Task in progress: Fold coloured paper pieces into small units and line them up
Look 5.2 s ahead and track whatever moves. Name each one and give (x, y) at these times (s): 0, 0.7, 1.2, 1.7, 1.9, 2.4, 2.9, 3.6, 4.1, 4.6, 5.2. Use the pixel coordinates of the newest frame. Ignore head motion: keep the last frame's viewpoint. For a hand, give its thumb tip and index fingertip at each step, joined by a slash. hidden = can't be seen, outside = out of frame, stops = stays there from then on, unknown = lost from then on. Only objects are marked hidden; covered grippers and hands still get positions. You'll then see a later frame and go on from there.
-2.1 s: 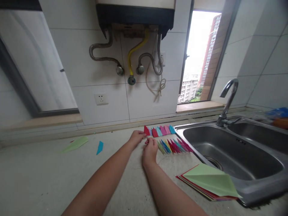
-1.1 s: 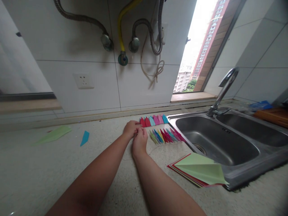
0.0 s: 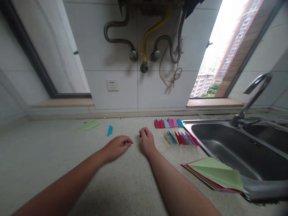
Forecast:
small blue folded paper piece: (110, 130) (110, 130) (109, 130) (116, 136) (120, 141) (125, 142) (125, 139) (123, 139) (123, 139) (124, 140) (124, 141)
left hand: (130, 144)/(133, 144) (104, 130)/(106, 127) (109, 136)/(110, 130) (113, 139)/(117, 136) (117, 141)/(120, 137) (120, 141)/(121, 137) (122, 144)/(123, 139) (121, 142)/(122, 138) (121, 142)/(122, 141) (121, 143)/(121, 143) (122, 144)/(122, 143)
right hand: (142, 132)/(139, 134) (130, 141)/(130, 145) (130, 141)/(130, 145) (131, 141)/(130, 144) (131, 140)/(130, 142) (128, 143)/(128, 141) (129, 141)/(128, 140) (125, 145)/(126, 141) (125, 143)/(125, 143) stops

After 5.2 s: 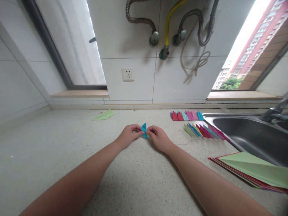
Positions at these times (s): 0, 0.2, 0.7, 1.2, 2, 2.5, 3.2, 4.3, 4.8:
small blue folded paper piece: (144, 131) (144, 132) (144, 132) (145, 134) (143, 130) (145, 130) (142, 126) (140, 127) (141, 130)
left hand: (145, 133)/(143, 132) (146, 134)/(144, 133) (145, 134)/(144, 133) (145, 137)/(144, 135) (144, 131)/(142, 131) (146, 134)/(143, 134) (142, 129)/(140, 128) (134, 122)/(137, 125) (139, 127)/(141, 129)

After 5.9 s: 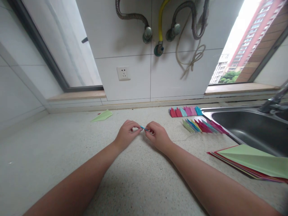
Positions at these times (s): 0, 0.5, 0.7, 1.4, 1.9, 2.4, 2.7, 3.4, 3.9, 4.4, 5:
small blue folded paper piece: (143, 128) (143, 128) (142, 129) (142, 131) (142, 132) (142, 128) (141, 131) (147, 134) (143, 131) stops

